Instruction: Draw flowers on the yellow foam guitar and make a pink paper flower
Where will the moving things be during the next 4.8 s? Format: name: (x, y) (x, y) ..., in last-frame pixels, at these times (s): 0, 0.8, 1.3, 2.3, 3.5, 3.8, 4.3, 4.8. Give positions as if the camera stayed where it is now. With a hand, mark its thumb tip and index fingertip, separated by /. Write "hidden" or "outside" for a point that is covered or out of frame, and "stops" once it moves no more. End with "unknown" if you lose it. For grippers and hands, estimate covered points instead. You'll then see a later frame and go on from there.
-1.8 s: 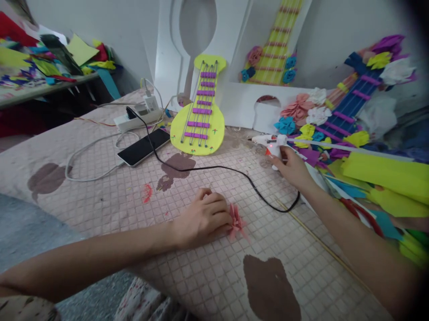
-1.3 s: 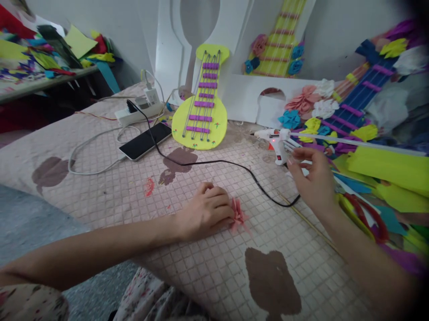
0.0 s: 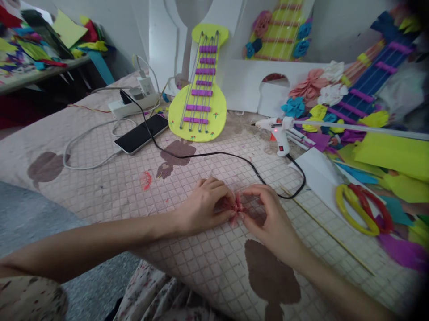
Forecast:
thin wooden skewer: (328, 232) (328, 232) (328, 232) (328, 232) (328, 232) (350, 243) (322, 236) (297, 239)
left hand: (235, 212)/(231, 207) (233, 211)/(232, 207) (232, 210)/(232, 207) (228, 208)/(233, 205) (231, 184)/(235, 184) (231, 194)/(229, 195) (232, 212)/(224, 209) (236, 216)/(239, 212)
right hand: (246, 213)/(244, 195) (246, 213)/(242, 195) (244, 214)/(242, 196) (249, 210)/(244, 195) (301, 204)/(308, 200) (309, 212)/(317, 217) (289, 224)/(280, 220) (262, 223)/(253, 222)

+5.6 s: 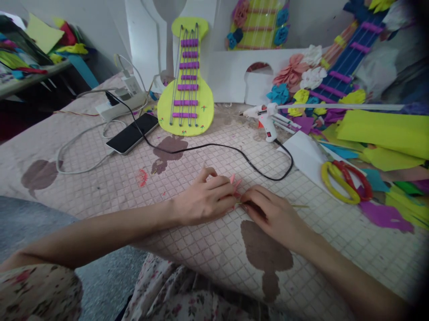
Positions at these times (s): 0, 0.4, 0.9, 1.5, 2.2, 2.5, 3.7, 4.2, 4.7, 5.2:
right hand: (248, 206)/(241, 204) (247, 206)/(241, 204) (247, 205)/(241, 204) (247, 205)/(240, 203) (247, 205)/(240, 203) (244, 207)/(240, 204) (239, 205)/(236, 204) stops

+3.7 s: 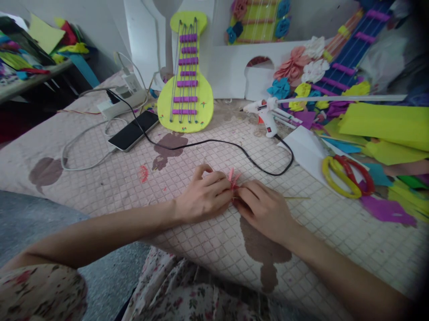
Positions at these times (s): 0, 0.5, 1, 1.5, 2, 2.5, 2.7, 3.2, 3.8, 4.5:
left hand: (232, 196)/(230, 195) (232, 196)/(229, 195) (233, 197)/(228, 196) (231, 196)/(227, 197) (229, 203)/(233, 204) (228, 201)/(232, 202) (228, 201)/(232, 201) (227, 199)/(230, 200) (228, 198)/(230, 196) (229, 196)/(228, 196)

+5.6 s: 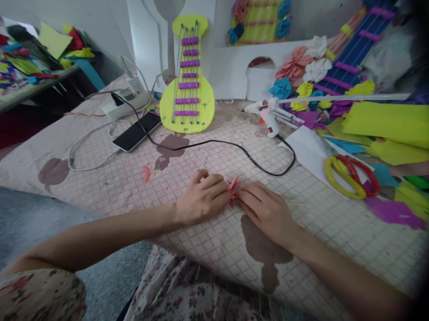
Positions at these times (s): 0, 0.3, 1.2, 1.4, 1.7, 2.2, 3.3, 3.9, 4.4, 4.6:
white hot glue gun: (266, 110) (266, 110) (266, 110) (266, 110) (266, 110) (266, 110) (266, 110) (274, 100) (314, 158) (297, 178)
thin wooden skewer: (271, 200) (271, 200) (270, 200) (272, 201) (272, 203) (303, 196) (335, 191) (311, 178) stops
right hand: (239, 200)/(236, 199) (240, 200)/(234, 198) (238, 201)/(234, 200) (238, 201)/(233, 199) (250, 203)/(248, 204) (295, 199)/(293, 195) (311, 173)/(313, 168) (263, 116)/(267, 119) (298, 177)/(294, 171) (291, 195)/(284, 184)

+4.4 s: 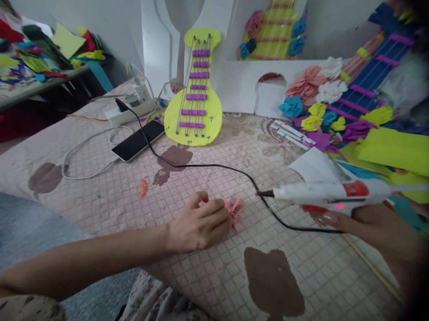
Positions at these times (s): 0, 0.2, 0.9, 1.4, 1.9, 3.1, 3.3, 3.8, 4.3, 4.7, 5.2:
white hot glue gun: (335, 196) (312, 215) (291, 222) (290, 223) (290, 223) (304, 189) (305, 161) (284, 148) (286, 149) (288, 147) (279, 148)
right hand: (314, 212)/(307, 202) (304, 231)/(294, 215) (284, 236)/(293, 237) (283, 237)/(297, 241) (284, 237)/(299, 241) (294, 207)/(292, 198) (291, 175)/(293, 172) (283, 164)/(288, 156) (289, 167)/(294, 154) (291, 169)/(302, 161) (290, 168)/(291, 160)

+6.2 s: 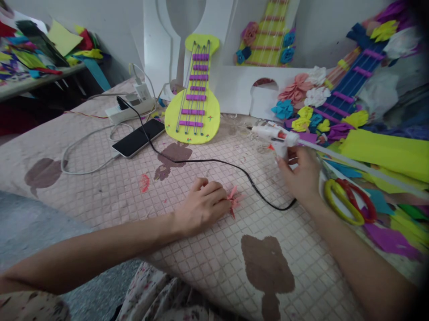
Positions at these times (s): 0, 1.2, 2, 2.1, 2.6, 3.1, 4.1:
white hot glue gun: (279, 139) (269, 142) (265, 144) stops
left hand: (230, 206)/(229, 206) (230, 207)/(229, 206) (230, 206)/(229, 207) (230, 206)/(229, 207) (230, 207)/(229, 206) (232, 206)/(230, 206) (230, 202)/(232, 197)
right hand: (278, 160)/(279, 152) (276, 163)/(277, 156) (275, 164)/(276, 154) (275, 166)/(278, 153) (245, 207)/(244, 204) (240, 209)/(238, 206) (239, 208)/(237, 206)

